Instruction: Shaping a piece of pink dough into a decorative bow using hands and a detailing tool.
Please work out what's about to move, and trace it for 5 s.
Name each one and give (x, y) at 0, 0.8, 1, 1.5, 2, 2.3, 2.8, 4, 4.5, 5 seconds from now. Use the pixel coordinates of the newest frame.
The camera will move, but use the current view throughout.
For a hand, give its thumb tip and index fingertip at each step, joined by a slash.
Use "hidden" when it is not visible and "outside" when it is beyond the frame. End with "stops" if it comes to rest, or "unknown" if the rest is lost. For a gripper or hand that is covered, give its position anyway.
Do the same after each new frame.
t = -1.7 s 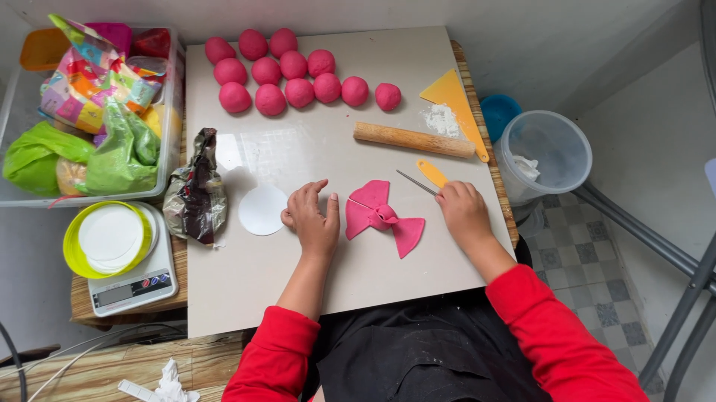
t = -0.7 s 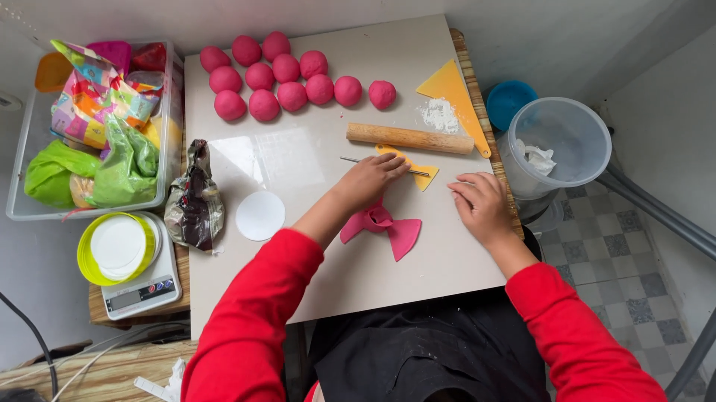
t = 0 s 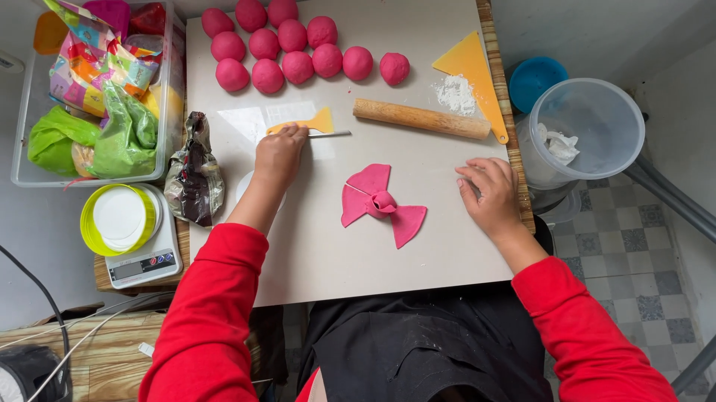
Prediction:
thin metal detailing stick: (308, 136) (292, 136) stops
small yellow scraper: (303, 125) (287, 121) stops
wooden rolling pin: (421, 118) (397, 172) (388, 183) (399, 165) (411, 132) (419, 118) stops
left hand: (295, 141)/(306, 129) (357, 174)/(360, 148) (349, 182)/(352, 165) (357, 147)/(356, 136) (347, 158)/(342, 139) (334, 179)/(337, 163) (344, 169)/(349, 159) (357, 191)/(359, 186) (353, 201)/(353, 186) (360, 215)/(357, 196)
right hand: (460, 180)/(458, 172) (427, 192)/(433, 166) (417, 199)/(421, 175) (414, 184)/(431, 158) (420, 149)/(437, 137) (394, 159)/(395, 147) (382, 166)/(384, 165) (378, 179)/(377, 175) stops

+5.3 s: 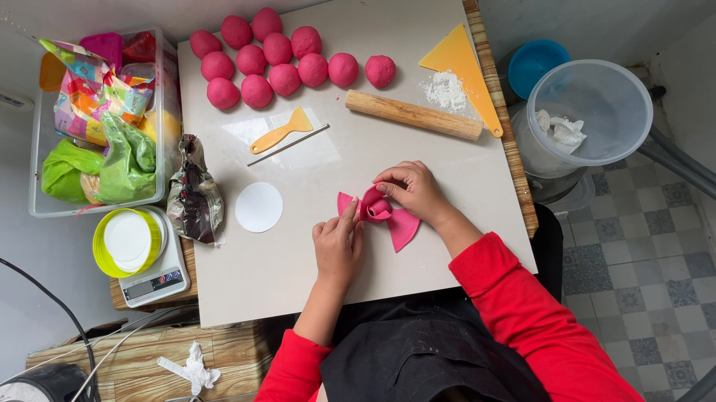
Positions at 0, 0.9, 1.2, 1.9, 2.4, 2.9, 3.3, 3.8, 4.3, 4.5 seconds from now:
thin metal detailing stick: (289, 145) (289, 145) (289, 145) (289, 145) (289, 145) (289, 145) (291, 149) (308, 153) (427, 210) (480, 173)
left hand: (358, 223)/(357, 199) (361, 221)/(351, 202) (361, 219)/(352, 201) (361, 219)/(353, 202) (364, 220)/(358, 205) (359, 219)/(356, 203) (283, 162)/(275, 155) (307, 171)/(297, 168) (426, 204)/(410, 215) (376, 167)/(384, 183)
right hand: (375, 184)/(375, 182) (383, 195)/(383, 196) (391, 200)/(386, 199) (395, 208)/(389, 205) (401, 208)/(394, 206) (404, 202)/(395, 200) (416, 196)/(406, 193) (419, 193)/(413, 183) (424, 195)/(423, 191) (457, 175)/(463, 173)

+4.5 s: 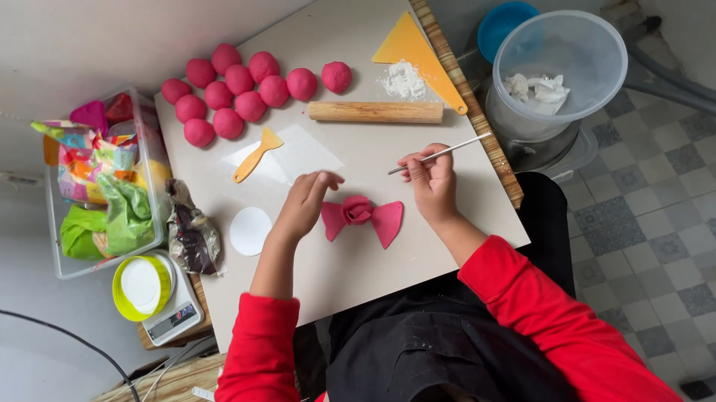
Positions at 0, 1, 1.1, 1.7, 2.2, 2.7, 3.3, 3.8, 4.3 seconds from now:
pink dough bow: (358, 211) (355, 195) (354, 194) (356, 195) (355, 196) (353, 195) (355, 203) (358, 213) (366, 210)
thin metal detailing stick: (440, 153) (401, 158) (403, 153) (394, 150) (395, 150) (401, 147) (404, 159) (406, 166) (413, 163)
left hand: (327, 171)/(345, 183) (313, 187)/(352, 182) (313, 188)/(351, 183) (319, 189)/(352, 181) (320, 190)/(354, 181) (320, 190)/(355, 180) (322, 197)/(360, 192) (345, 192)/(357, 195) (360, 200)/(363, 188)
right hand: (414, 161)/(421, 157) (380, 169)/(387, 167) (383, 166)/(389, 166) (375, 164)/(381, 164) (376, 166)/(382, 165) (381, 164)/(388, 162) (381, 170)/(393, 168) (385, 173)/(394, 173) (392, 173)/(400, 173)

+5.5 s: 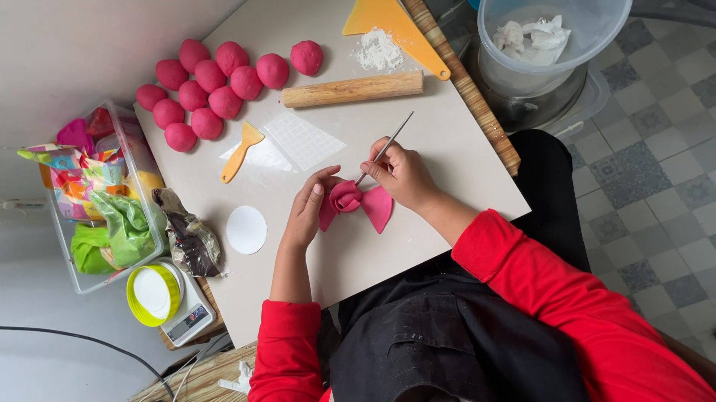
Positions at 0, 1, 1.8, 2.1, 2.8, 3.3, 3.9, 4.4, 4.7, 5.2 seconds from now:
thin metal detailing stick: (384, 148) (390, 159) (356, 256) (358, 256) (352, 259) (357, 253) (382, 148) (380, 149) (396, 137) (380, 145)
left hand: (320, 182)/(341, 166) (323, 221)/(318, 193) (324, 223)/(317, 201) (316, 223)/(313, 199) (316, 221)/(313, 200) (321, 220)/(315, 197) (329, 219)/(326, 195) (332, 216)/(332, 189) (326, 219)/(330, 186) (315, 205)/(334, 183)
right hand: (364, 161)/(372, 160) (370, 166)/(381, 164) (336, 249)/(341, 251) (339, 247)/(343, 252) (333, 252)/(340, 256) (340, 245)/(344, 252) (363, 160)/(373, 153) (358, 162)/(368, 158) (377, 146)/(384, 144) (360, 159)/(368, 154)

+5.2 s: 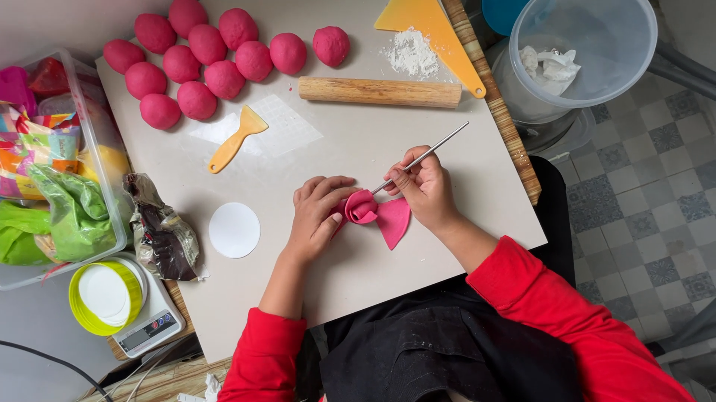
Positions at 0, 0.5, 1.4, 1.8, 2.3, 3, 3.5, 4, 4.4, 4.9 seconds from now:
thin metal detailing stick: (420, 159) (420, 158) (402, 161) (447, 243) (398, 218) (414, 217) (424, 224) (432, 226) (426, 242) (400, 234)
left hand: (340, 216)/(360, 193) (340, 213)/(364, 193) (280, 204)/(299, 176) (381, 277)/(379, 246) (419, 292)/(391, 246) (428, 299)/(411, 251) (432, 306)/(423, 261) (408, 290)/(417, 279) (393, 267)/(390, 253) (372, 247)/(373, 243)
right hand: (395, 170)/(403, 166) (394, 170)/(404, 166) (404, 169)/(403, 157) (459, 244)/(458, 237) (400, 209)/(397, 210) (426, 210)/(415, 209) (437, 214)/(428, 212) (438, 208)/(443, 206) (442, 229)/(445, 227) (419, 221)/(424, 219)

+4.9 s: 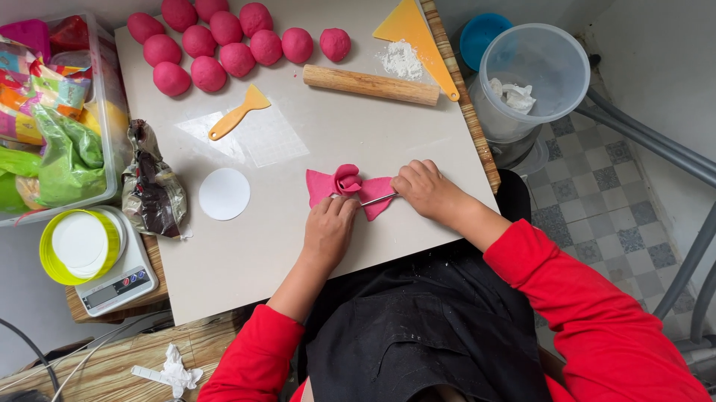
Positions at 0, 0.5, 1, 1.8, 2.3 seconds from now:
thin metal detailing stick: (379, 199) (381, 206) (382, 215) (413, 206) (374, 132)
left hand: (354, 209)/(355, 205) (349, 214)/(356, 210) (347, 225)/(354, 224) (356, 226)/(356, 225) (373, 215)/(366, 217)
right hand: (397, 189)/(401, 188) (402, 208)/(408, 209) (403, 213)/(405, 215) (424, 193)/(430, 186) (401, 132)/(395, 135)

